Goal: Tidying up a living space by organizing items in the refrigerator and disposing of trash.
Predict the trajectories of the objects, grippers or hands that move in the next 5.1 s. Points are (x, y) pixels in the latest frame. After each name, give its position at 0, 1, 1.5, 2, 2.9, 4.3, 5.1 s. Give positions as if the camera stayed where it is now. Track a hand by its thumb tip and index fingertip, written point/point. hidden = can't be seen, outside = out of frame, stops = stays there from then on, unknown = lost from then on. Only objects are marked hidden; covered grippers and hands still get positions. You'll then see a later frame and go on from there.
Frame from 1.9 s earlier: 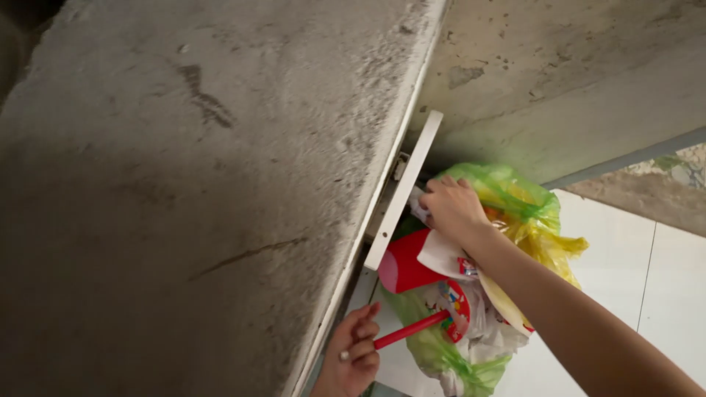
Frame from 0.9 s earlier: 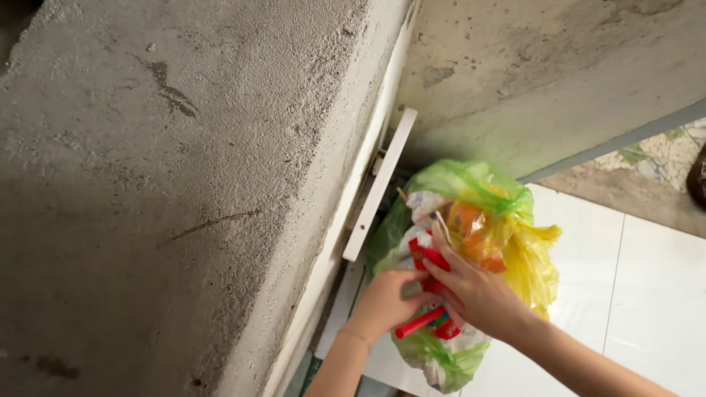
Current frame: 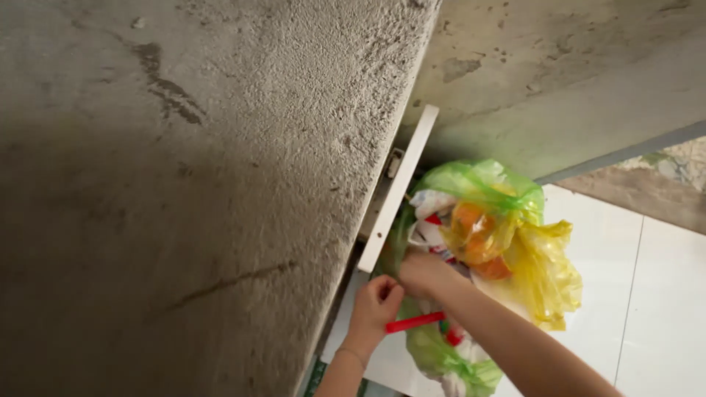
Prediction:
yellow plastic bag: (518, 254) (518, 254) (518, 254) (518, 254) (518, 254) (500, 240) (481, 238)
red and white paper package: (432, 243) (441, 250) (437, 252) (437, 259) (435, 255) (420, 234) (420, 234)
left hand: (399, 290)/(396, 299) (422, 227)/(414, 223) (405, 218)/(405, 200) (409, 206)/(410, 210) (407, 204)/(413, 209) (509, 308)/(534, 289) (512, 308)/(525, 285)
right hand: (395, 284)/(397, 277) (442, 222)/(431, 198) (450, 234)/(435, 221) (434, 242)/(432, 217) (436, 232)/(436, 211) (535, 277)/(518, 283) (518, 277)/(523, 274)

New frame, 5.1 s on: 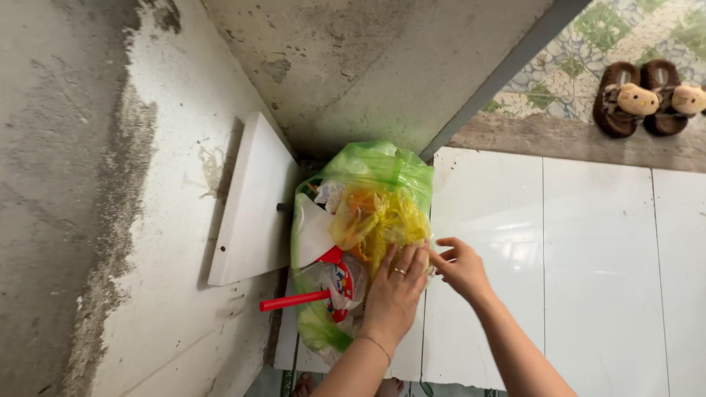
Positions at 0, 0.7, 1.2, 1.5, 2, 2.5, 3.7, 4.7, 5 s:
yellow plastic bag: (381, 223) (392, 223) (392, 256) (392, 256) (392, 256) (392, 256) hidden hidden hidden
left hand: (421, 283)/(428, 258) (435, 263)/(433, 255) (382, 368)/(392, 336) unknown
right hand: (426, 251)/(435, 246) (441, 252)/(438, 263) (456, 324)/(440, 312) unknown

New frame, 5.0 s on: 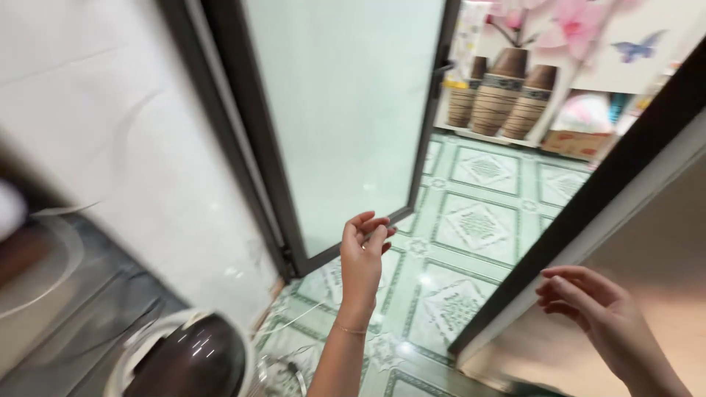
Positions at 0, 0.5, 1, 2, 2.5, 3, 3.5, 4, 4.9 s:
left hand: (379, 227)/(374, 218) (383, 116)/(375, 112) (463, 80)/(460, 77) (634, 55)/(637, 55) outside outside outside outside outside
right hand: (558, 283)/(543, 279) (517, 156)/(511, 155) (618, 90)/(620, 88) outside outside outside outside outside outside

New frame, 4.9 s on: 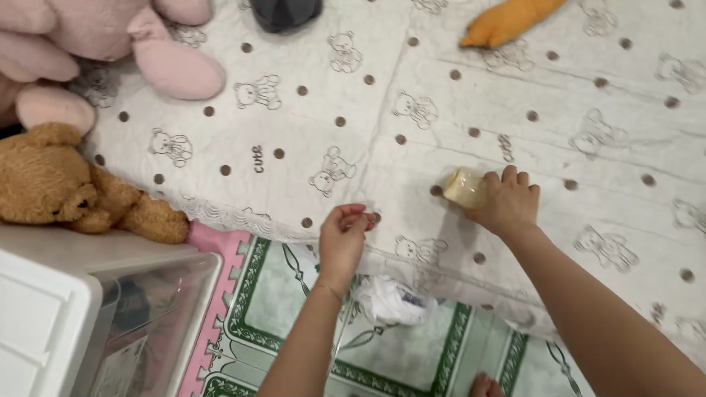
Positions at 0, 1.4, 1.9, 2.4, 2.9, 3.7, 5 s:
small baby bottle: (468, 189) outside outside outside outside outside hidden
stained white wipe: (394, 301) (394, 301) (394, 301) (391, 293) (458, 354) hidden hidden
left hand: (364, 219)/(365, 208) outside (552, 356)/(559, 352) (366, 298)/(373, 293) (411, 316)/(420, 307) unknown
right hand: (463, 216)/(489, 181) outside (599, 370)/(595, 360) (389, 313)/(392, 317) (494, 341)/(497, 381) unknown

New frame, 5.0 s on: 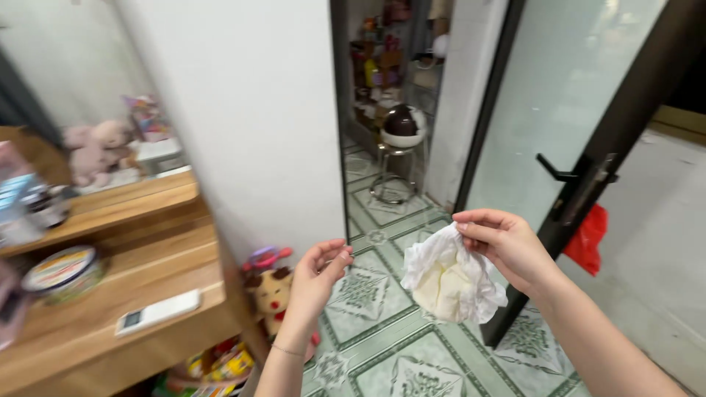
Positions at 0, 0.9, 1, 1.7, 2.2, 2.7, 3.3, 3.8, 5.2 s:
stained white wipe: (452, 278) (449, 149) (448, 142) (384, 91) (350, 62) (308, 52) (279, 51) (259, 61) (245, 112)
left hand: (348, 255)/(343, 242) (401, 123)/(403, 122) (399, 119)/(400, 118) (365, 72)/(364, 72) (320, 49)/(317, 49) (284, 45)/(282, 45) (275, 52)/(274, 54) (255, 57)/(256, 58) (250, 111)/(253, 111)
right hand: (461, 230)/(458, 219) (461, 125)/(459, 123) (456, 120)/(454, 118) (392, 77)/(389, 76) (351, 54)/(348, 52) (307, 41)/(304, 40) (277, 41)/(273, 44) (260, 62)/(255, 65) (248, 110)/(250, 110)

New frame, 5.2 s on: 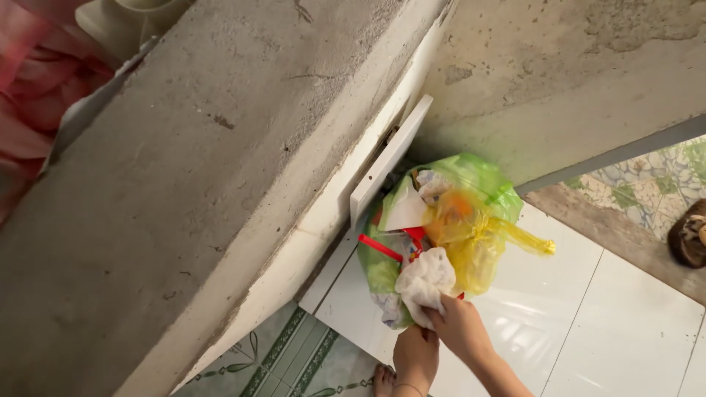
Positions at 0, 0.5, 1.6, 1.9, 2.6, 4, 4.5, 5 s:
green trash bag: (430, 237) (427, 235) (429, 298) (429, 298) hidden hidden hidden hidden
stained white wipe: (426, 282) (414, 271) (425, 334) (425, 334) hidden hidden hidden hidden
right hand: (431, 313)/(441, 319) (411, 289)/(412, 293) unknown

